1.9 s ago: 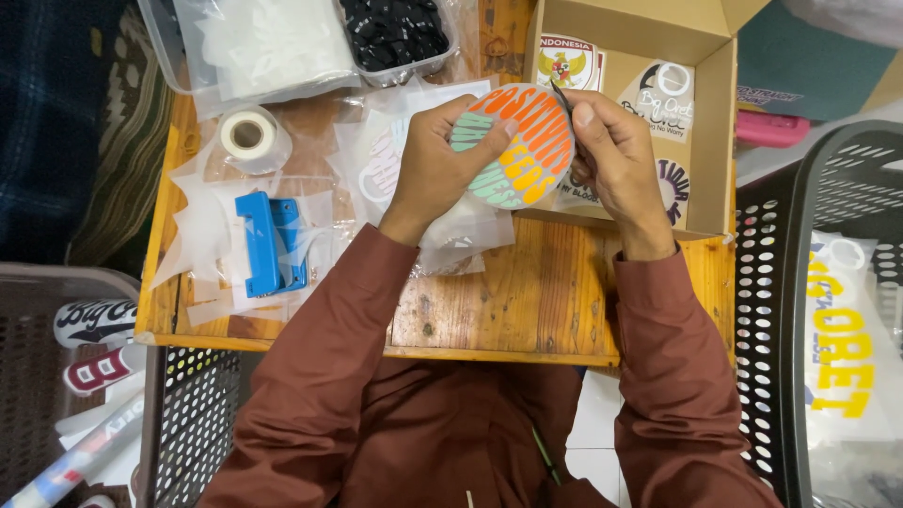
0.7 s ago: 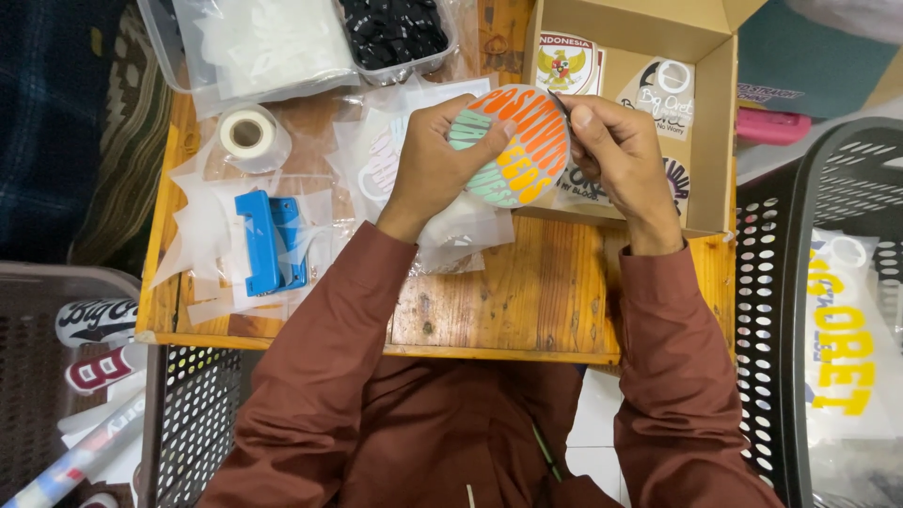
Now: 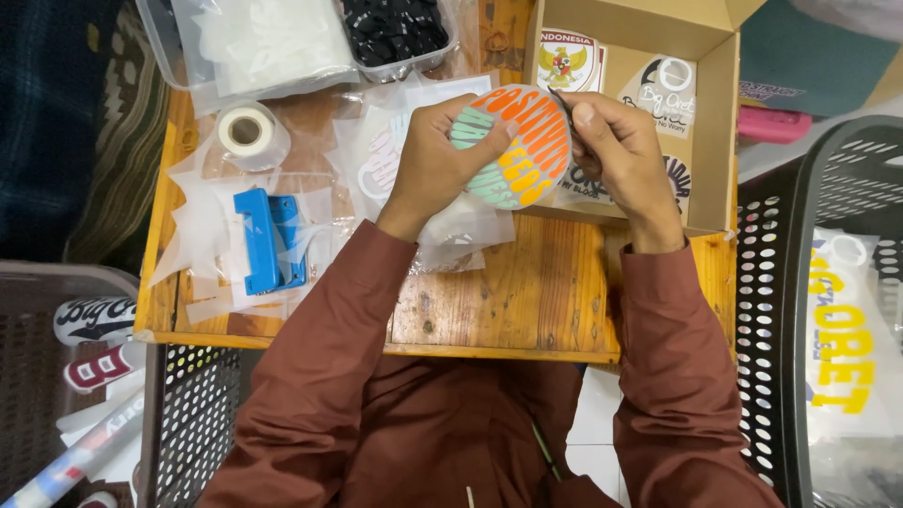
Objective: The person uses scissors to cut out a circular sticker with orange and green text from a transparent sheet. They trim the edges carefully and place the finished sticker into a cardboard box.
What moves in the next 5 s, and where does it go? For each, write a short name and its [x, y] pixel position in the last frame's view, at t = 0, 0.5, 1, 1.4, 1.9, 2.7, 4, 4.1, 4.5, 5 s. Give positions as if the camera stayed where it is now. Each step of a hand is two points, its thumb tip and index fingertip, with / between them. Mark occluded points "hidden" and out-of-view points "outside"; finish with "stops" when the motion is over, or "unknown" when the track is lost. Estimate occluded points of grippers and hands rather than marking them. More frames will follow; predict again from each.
round orange and green text sticker: [509, 147] [510, 148] [510, 147] [509, 130] [535, 97] [549, 91] [714, 135] [692, 152] [683, 157] [688, 137]
small pink-handled scissors: [566, 110] [567, 111] [568, 109] [595, 81] [614, 86] [623, 85] [798, 99] [767, 112] [748, 122] [762, 112]
left hand: [512, 125]/[504, 139] [513, 127]/[506, 138] [512, 128]/[508, 137] [506, 112]/[509, 111] [479, 87]/[501, 97] [491, 112]/[496, 83] [543, 137]/[550, 124] [567, 143]/[578, 126] [659, 130]/[676, 111] [648, 113]/[667, 103]
right hand: [579, 112]/[548, 100] [581, 115]/[552, 105] [580, 111]/[549, 105] [599, 94]/[570, 95] [586, 97]/[589, 113] [594, 90]/[598, 106] [759, 110]/[768, 107] [732, 122]/[738, 116] [723, 138]/[719, 128] [734, 120]/[731, 114]

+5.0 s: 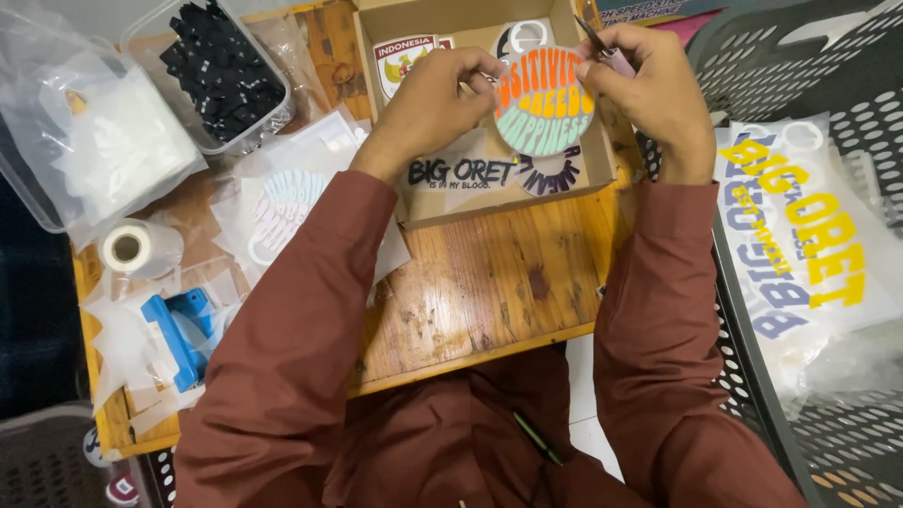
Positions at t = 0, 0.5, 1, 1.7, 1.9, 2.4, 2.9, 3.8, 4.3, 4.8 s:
round orange and green text sticker: [543, 100] [567, 87] [566, 82] [564, 85] [563, 86] [564, 86] [565, 84] [551, 108] [544, 158] [548, 156]
small pink-handled scissors: [605, 51] [633, 35] [632, 32] [627, 35] [627, 36] [625, 35] [628, 36] [606, 49] [617, 43] [613, 43]
clear sticker with black BIG ORET text: [460, 171] [468, 174] [462, 168] [457, 167] [456, 176] [441, 163] [454, 146] [458, 182] stops
left hand: [490, 93]/[507, 76] [509, 209]/[513, 135] [472, 198]/[469, 118] [468, 196]/[464, 138] [470, 189]/[471, 124] [421, 141]/[465, 100] [440, 112]/[465, 83] [494, 88]/[520, 96] [533, 175]/[530, 120] [542, 202]/[547, 107]
right hand: [582, 68]/[579, 62] [612, 50]/[601, 43] [612, 47]/[600, 39] [608, 51]/[595, 43] [609, 51]/[595, 45] [606, 50]/[593, 44] [608, 50]/[595, 42] [591, 70]/[583, 65] [595, 50]/[589, 55] [591, 50]/[589, 59]

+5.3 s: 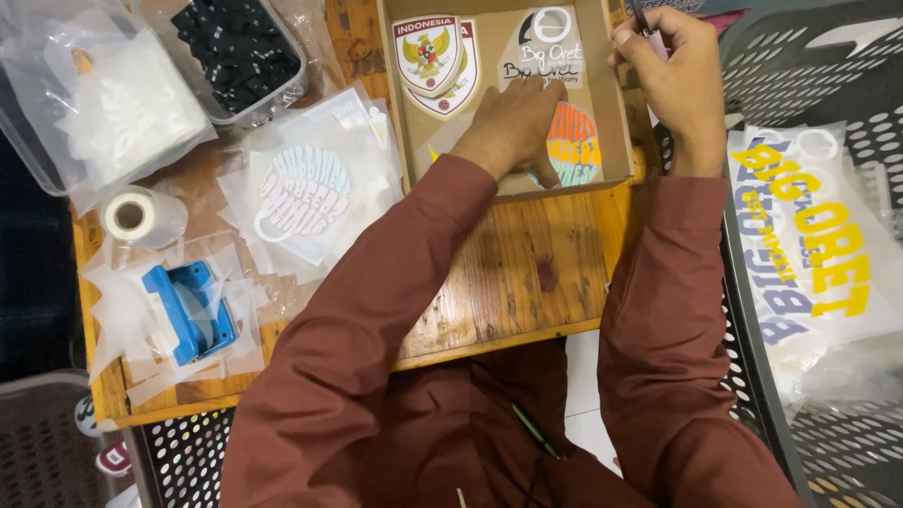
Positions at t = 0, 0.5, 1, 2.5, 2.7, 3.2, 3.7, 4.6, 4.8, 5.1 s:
round orange and green text sticker: [563, 144] [579, 139] [566, 107] [564, 140] stops
small pink-handled scissors: [646, 30] [648, 31] [627, 53] [607, 72] stops
left hand: [555, 193]/[562, 99] [555, 182]/[553, 133] [565, 128]/[553, 114] [559, 150]/[539, 114] [498, 118]/[481, 87] [469, 186]/[460, 96] [468, 182]/[457, 112] [448, 62]/[451, 66] [489, 98]/[451, 64] [513, 183]/[515, 104]
right hand: [621, 34]/[618, 44] [624, 35]/[620, 46] [584, 85]/[594, 62] [582, 107]/[585, 87] [586, 110]/[587, 90] [585, 109]/[583, 87] [581, 102]/[583, 84] [580, 98]/[584, 84] [582, 106]/[583, 84] [585, 112]/[579, 85]

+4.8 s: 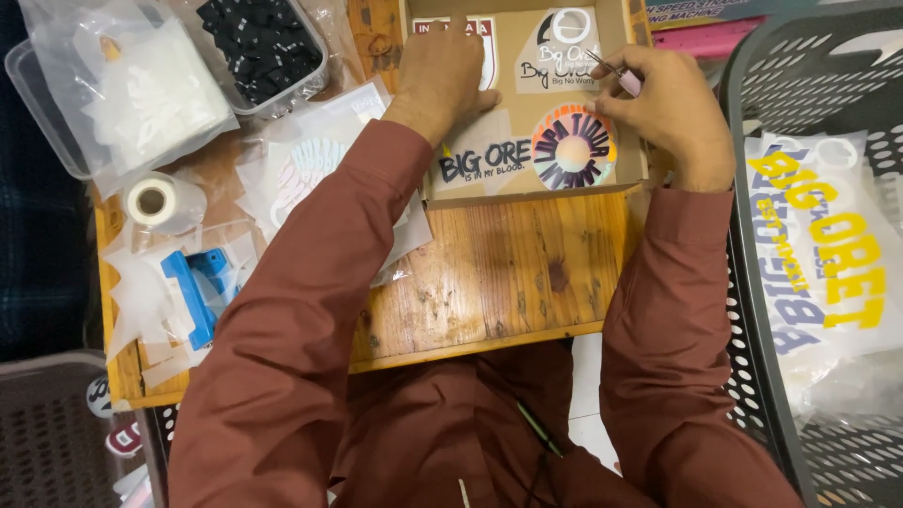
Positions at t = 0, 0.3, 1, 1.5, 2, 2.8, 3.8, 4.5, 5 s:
small pink-handled scissors: [618, 73] [619, 78] [629, 93] [613, 92] [603, 92] [602, 92] [631, 60] [650, 54] [652, 52]
clear sticker with black BIG ORET text: [490, 159] [490, 159] [491, 149] [496, 121] [491, 153] stops
left hand: [502, 97]/[464, 62] [522, 182]/[528, 104] [501, 179]/[500, 132] [478, 96]/[471, 103] [485, 134]/[487, 135] [506, 114]/[532, 57] [560, 152]/[548, 119] [521, 82]/[537, 68] [564, 127]/[577, 105]
right hand: [594, 107]/[596, 85] [596, 114]/[592, 87] [608, 121]/[602, 115] [601, 118]/[599, 101] [605, 118]/[599, 107] [603, 124]/[596, 105] [613, 74]/[616, 73] [626, 74]/[640, 58] [626, 71]/[642, 54]

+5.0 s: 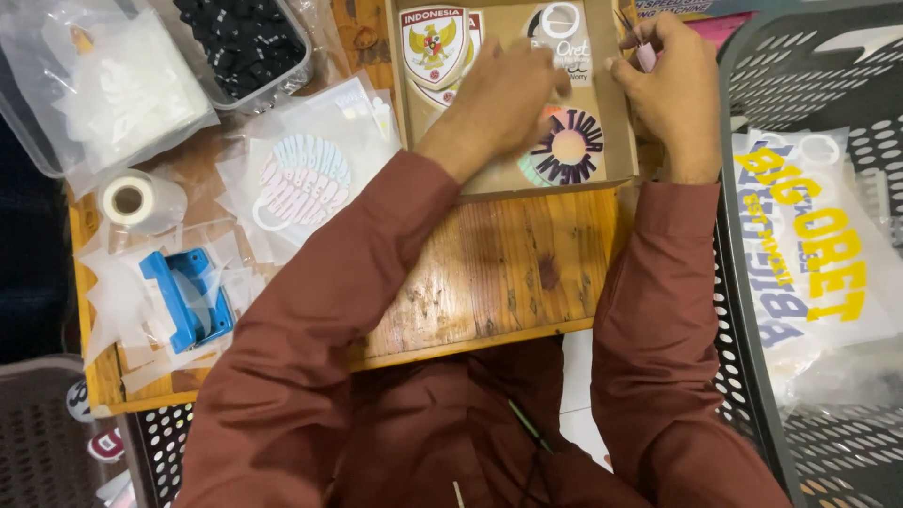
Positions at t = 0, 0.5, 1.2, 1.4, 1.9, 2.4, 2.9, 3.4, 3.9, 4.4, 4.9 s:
small pink-handled scissors: [641, 47] [637, 49] [633, 50] [640, 51] [617, 33] [580, 26] [577, 97] [576, 96] [596, 81] outside [659, 28]
round purple text sticker: [567, 147] [556, 149] [565, 144] [563, 143] [563, 143] [563, 143] [566, 144] [568, 144] [568, 141] [563, 40] [556, 45]
transparent sheet with round orange and green print: [305, 179] [305, 179] [305, 179] [305, 179] [305, 179] [316, 188] [324, 190] [317, 191] [315, 193] [307, 195] [315, 191]
left hand: [553, 122]/[566, 100] [534, 188]/[558, 146] [553, 188]/[562, 146] [567, 181]/[564, 132] [305, 195]/[294, 158] [343, 250]/[302, 164] [330, 254]/[307, 167] [325, 243]/[305, 166] [319, 234]/[294, 162] [322, 240]/[277, 154] [342, 251]/[299, 159]
right hand: [614, 65]/[630, 48] [616, 67]/[629, 51] [619, 65]/[633, 51] [616, 62]/[632, 50] [595, 29]/[605, 20] [553, 13]/[563, 16] [577, 135]/[579, 118] [572, 147]/[591, 120] [588, 117]/[590, 101] [593, 2]/[597, 2] [632, 37]/[644, 21]

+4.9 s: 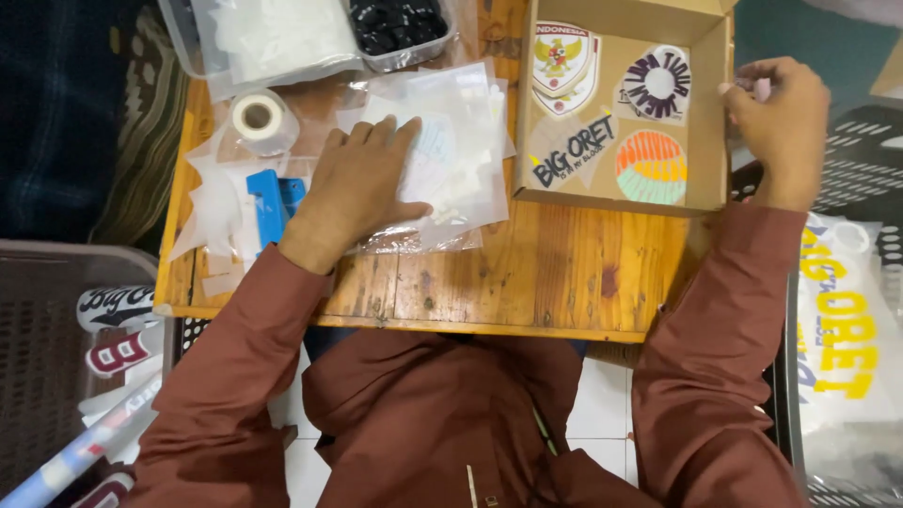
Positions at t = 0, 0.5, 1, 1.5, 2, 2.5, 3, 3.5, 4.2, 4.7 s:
small pink-handled scissors: [756, 86] [725, 92] [727, 96] [726, 93] [728, 97] [752, 92] [710, 60] [715, 77] [688, 83] [742, 99]
transparent sheet with round orange and green print: [418, 152] [420, 153] [414, 151] [409, 142] [399, 125] [469, 57] [588, 99] [582, 66] [540, 84] [497, 47]
left hand: [427, 213]/[413, 120] [424, 201]/[415, 126] [426, 204]/[390, 94] [412, 191]/[362, 73] [369, 131]/[374, 111] [434, 65]/[430, 56] [571, 126]/[572, 130] [507, 72]/[508, 15] [526, 92]/[492, 13] [487, 66]/[477, 19]
right hand: [730, 89]/[743, 77] [705, 92]/[719, 87] [705, 96]/[715, 94] [702, 94]/[713, 93] [701, 95]/[715, 92] [728, 78]/[737, 85] [716, 49]/[681, 87] [653, 77]/[694, 82] [633, 88]/[669, 89] [704, 107]/[736, 100]

